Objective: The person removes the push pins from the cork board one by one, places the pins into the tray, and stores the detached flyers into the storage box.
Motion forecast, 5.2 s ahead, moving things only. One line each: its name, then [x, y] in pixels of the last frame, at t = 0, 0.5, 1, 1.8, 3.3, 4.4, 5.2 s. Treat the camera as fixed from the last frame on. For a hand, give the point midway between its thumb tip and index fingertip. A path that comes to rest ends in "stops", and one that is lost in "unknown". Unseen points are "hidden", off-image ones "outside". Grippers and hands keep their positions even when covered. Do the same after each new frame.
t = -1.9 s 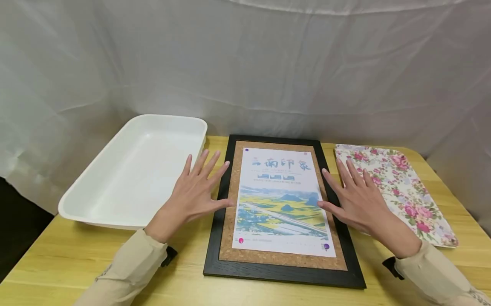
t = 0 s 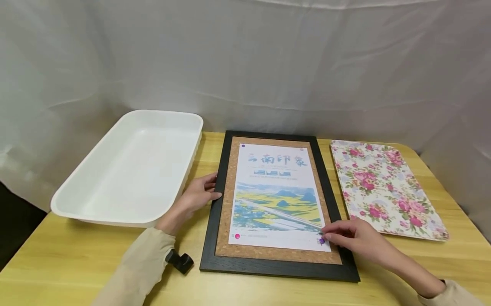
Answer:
purple push pin: [322, 241] [322, 241] [322, 242] [322, 242] [321, 241] [325, 207] [324, 173]
right hand: [324, 234] [324, 239] [322, 242] [321, 244] [319, 243] [325, 208] [325, 173]

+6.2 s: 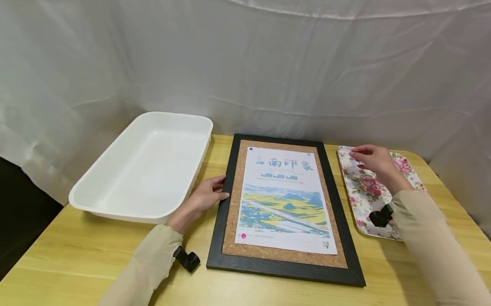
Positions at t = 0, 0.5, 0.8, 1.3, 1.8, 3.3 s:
purple push pin: [351, 153] [353, 155] [352, 158] [348, 164] [348, 165] hidden
right hand: [350, 153] [353, 154] [354, 157] [349, 163] [347, 164] [330, 156]

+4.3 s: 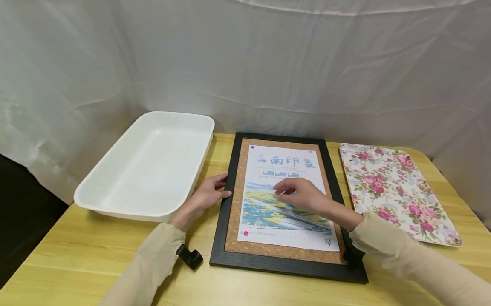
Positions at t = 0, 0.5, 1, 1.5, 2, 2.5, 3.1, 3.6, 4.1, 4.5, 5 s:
right hand: [277, 194] [260, 217] [251, 229] [248, 231] [247, 236] stops

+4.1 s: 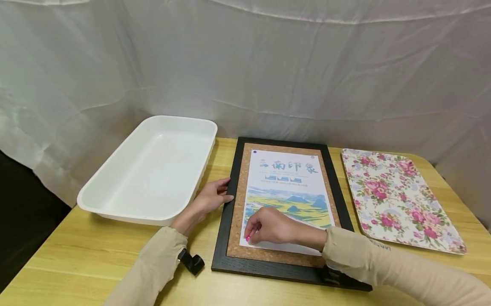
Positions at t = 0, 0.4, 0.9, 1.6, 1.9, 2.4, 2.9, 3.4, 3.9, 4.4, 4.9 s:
bright pink push pin: [248, 238] [247, 238] [247, 238] [248, 239] [248, 239] [248, 240] [248, 239] [248, 239] [248, 238] [254, 228] [264, 207]
right hand: [250, 241] [247, 242] [249, 242] [248, 243] [248, 244] [248, 243] [249, 243] [248, 244] [249, 243] [254, 230] [264, 212]

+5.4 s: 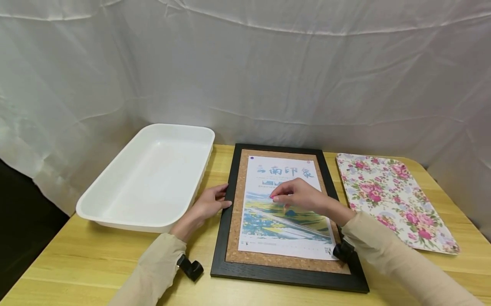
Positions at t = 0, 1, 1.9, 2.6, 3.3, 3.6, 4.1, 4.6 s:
bright pink push pin: [272, 198] [310, 161] [348, 154] [358, 165] [358, 171] stops
right hand: [274, 199] [311, 159] [349, 153] [360, 165] [357, 168] [357, 169] [357, 171] [360, 167]

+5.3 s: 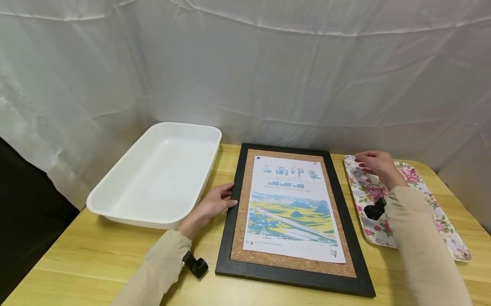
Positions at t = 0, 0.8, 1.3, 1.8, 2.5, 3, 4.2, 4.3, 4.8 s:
right hand: [356, 155] [324, 155] [319, 158] [318, 159] [316, 162] stops

